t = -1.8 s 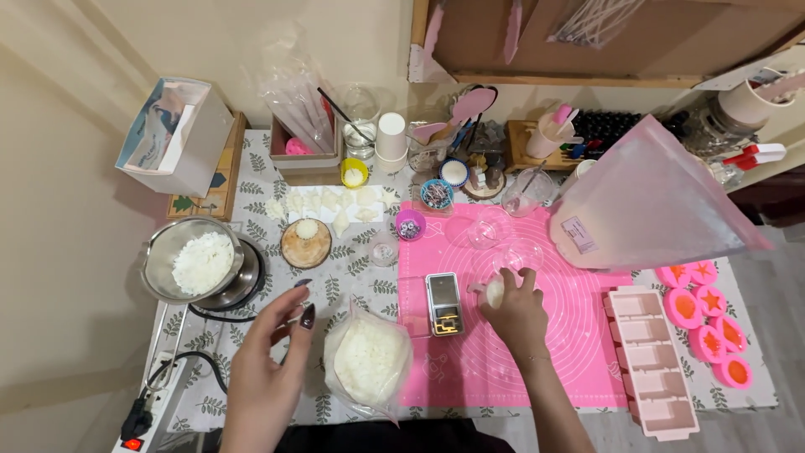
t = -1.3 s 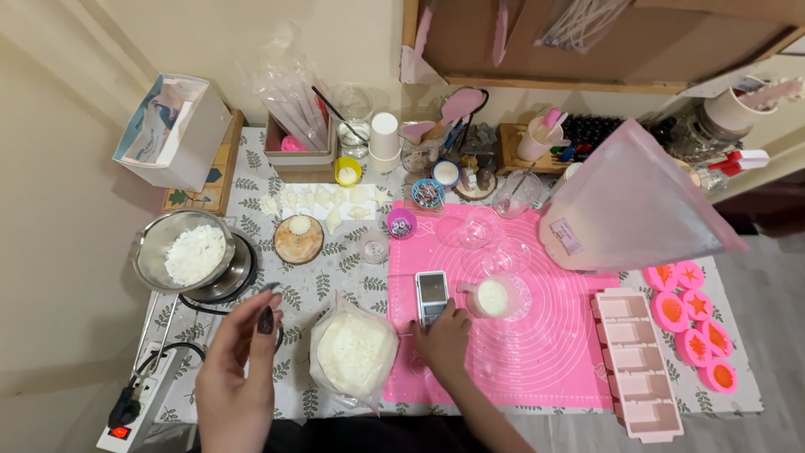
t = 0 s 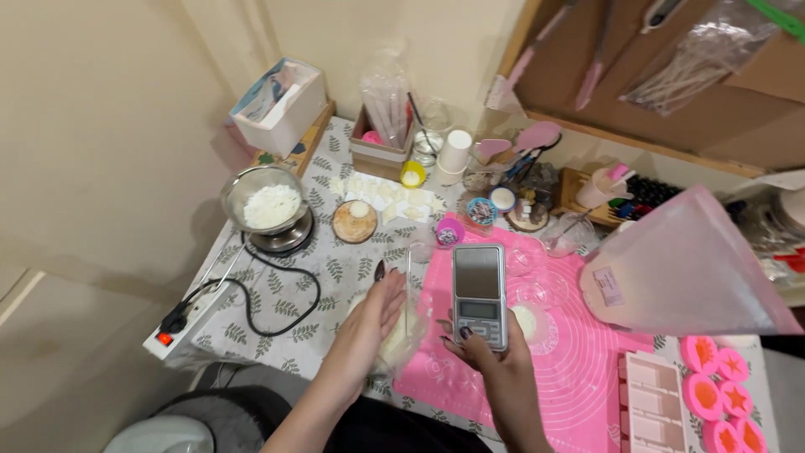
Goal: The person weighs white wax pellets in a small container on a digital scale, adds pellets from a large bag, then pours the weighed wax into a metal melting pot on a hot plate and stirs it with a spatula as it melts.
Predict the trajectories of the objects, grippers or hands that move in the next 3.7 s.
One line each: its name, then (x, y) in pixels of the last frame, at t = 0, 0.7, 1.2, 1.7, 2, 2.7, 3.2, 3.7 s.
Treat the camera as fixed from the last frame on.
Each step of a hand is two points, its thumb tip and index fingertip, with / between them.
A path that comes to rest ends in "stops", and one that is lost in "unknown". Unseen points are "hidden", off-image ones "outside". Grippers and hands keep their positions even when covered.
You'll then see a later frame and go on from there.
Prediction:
small silver digital scale: (479, 297) (455, 302) (462, 302) (463, 301) (447, 306) (442, 296) (447, 288) (425, 294)
left hand: (376, 284)/(395, 277) (374, 295)/(373, 272) (397, 309)/(387, 268) (404, 319)/(407, 289) (377, 297)/(385, 277) (425, 369)/(392, 303) (399, 349)/(366, 302) (360, 277)/(395, 266)
right hand: (470, 336)/(472, 309) (451, 337)/(456, 310) (457, 340)/(463, 303) (459, 338)/(464, 303) (449, 340)/(457, 310) (447, 325)/(457, 298) (448, 321)/(462, 291) (432, 328)/(428, 293)

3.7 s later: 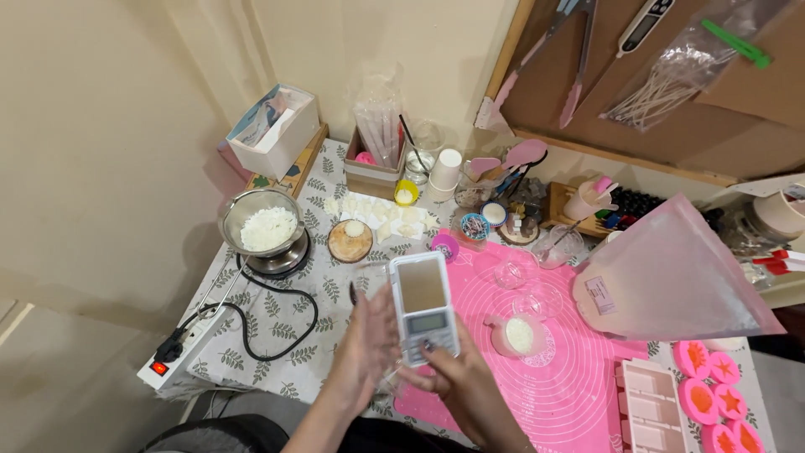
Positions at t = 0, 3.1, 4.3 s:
small silver digital scale: (424, 308) (565, 187) (565, 187)
left hand: (360, 296)/(392, 284) (293, 329)/(304, 320) (379, 296)/(349, 266)
right hand: (432, 342)/(426, 308) (604, 203)/(596, 196) (505, 346)/(541, 313)

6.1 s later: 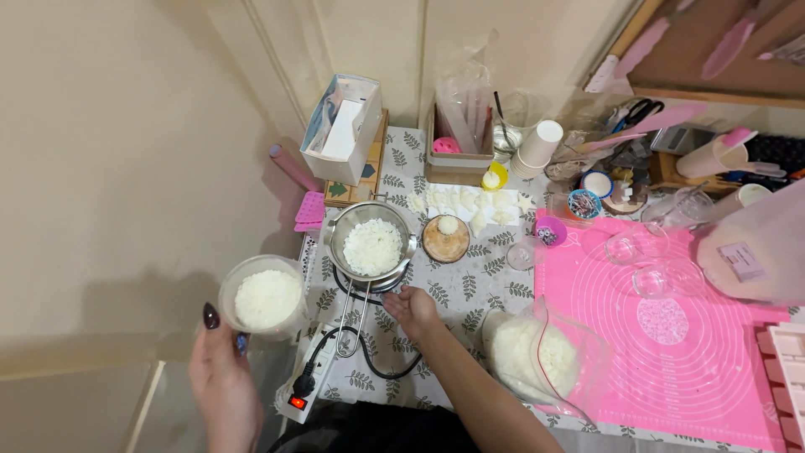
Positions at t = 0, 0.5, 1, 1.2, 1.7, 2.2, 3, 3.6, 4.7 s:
clear plastic measuring cup: (265, 298) (326, 265) (340, 248) (339, 244) (343, 242) stops
left hand: (212, 323)/(233, 305) (299, 260)/(303, 265) (339, 230)/(324, 239) (342, 230)/(326, 238) (350, 225)/(334, 229) (356, 228)/(342, 223) (359, 225)/(342, 222) (356, 224)/(342, 218) (353, 221)/(338, 220)
right hand: (403, 294)/(399, 286) (413, 301)/(413, 291) (413, 320)/(405, 315) (413, 319)/(406, 319) (411, 323)/(405, 322) (414, 323)/(407, 320) (414, 326)/(408, 324) stops

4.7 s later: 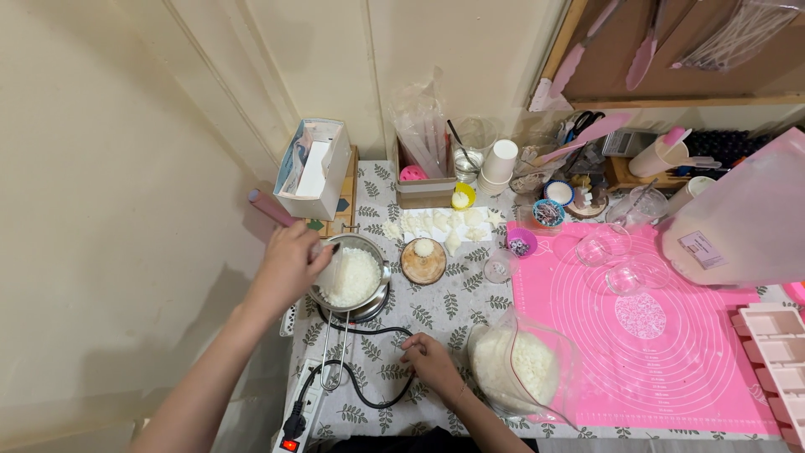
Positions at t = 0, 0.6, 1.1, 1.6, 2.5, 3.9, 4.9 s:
clear plastic measuring cup: (328, 269) (321, 265) (325, 262) (326, 255) (472, 292) (682, 326) (674, 321)
left hand: (331, 250)/(318, 251) (317, 251)/(303, 247) (321, 249)/(307, 249) (312, 252)/(299, 251) (442, 284)/(445, 275) (669, 361)/(624, 332) (681, 367)/(649, 333)
right hand: (409, 348)/(404, 349) (413, 350)/(406, 349) (414, 355)/(408, 353) (404, 371)/(404, 374) (666, 331)/(646, 359) (669, 343)/(678, 313) (660, 338)/(675, 311)

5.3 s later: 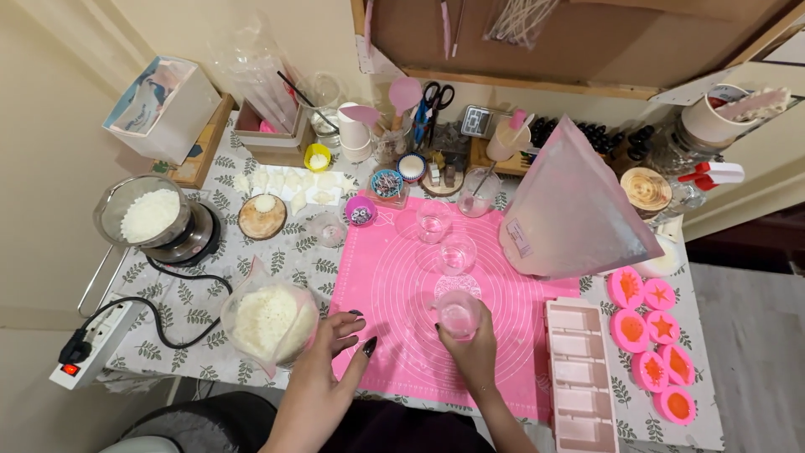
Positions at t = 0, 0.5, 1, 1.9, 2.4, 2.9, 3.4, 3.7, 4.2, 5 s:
clear plastic measuring cup: (458, 315) (454, 314) (412, 298) (68, 207) (60, 205) (167, 214) (271, 287) (347, 314) (500, 318) (494, 295)
pale pink rectangular compartment mold: (580, 376) (580, 376) (580, 376) (580, 376) (580, 376) (580, 376) (580, 376) (580, 376) (580, 376) (562, 369)
left hand: (368, 349)/(353, 314) (376, 357)/(367, 321) (345, 346)/(353, 310) (69, 173)/(56, 183) (65, 173)/(50, 184) (107, 213)/(130, 213) (235, 292)/(246, 286) (305, 304)/(312, 314) (459, 316)/(470, 298) (471, 303)/(471, 313)
right hand: (438, 327)/(471, 299) (433, 324)/(464, 295) (392, 319)/(421, 271) (252, 263)/(275, 232) (257, 265)/(282, 234) (258, 277)/(276, 252) (242, 321)/(293, 250) (341, 360)/(375, 275) (539, 360)/(560, 315) (607, 426)/(604, 416)

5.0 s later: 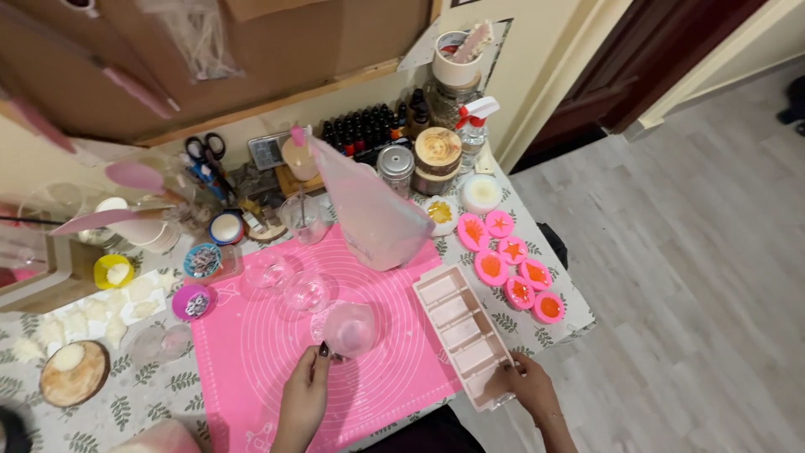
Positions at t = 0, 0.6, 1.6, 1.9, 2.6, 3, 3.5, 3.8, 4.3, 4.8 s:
clear plastic measuring cup: (348, 330) (362, 328) (399, 349) (343, 375) (90, 360) outside outside outside (241, 364) (271, 364)
pale pink rectangular compartment mold: (464, 335) (468, 322) (451, 309) stops
left hand: (325, 354)/(335, 359) (340, 348)/(348, 355) (360, 348)/(365, 345) (288, 375)/(298, 358) outside outside outside outside outside/(7, 447) outside
right hand: (509, 367)/(507, 358) (513, 358)/(508, 345) (441, 367)/(454, 323) (335, 402)/(320, 344) (93, 398)/(88, 311) outside outside outside (225, 382)/(266, 336) (252, 383)/(295, 342)

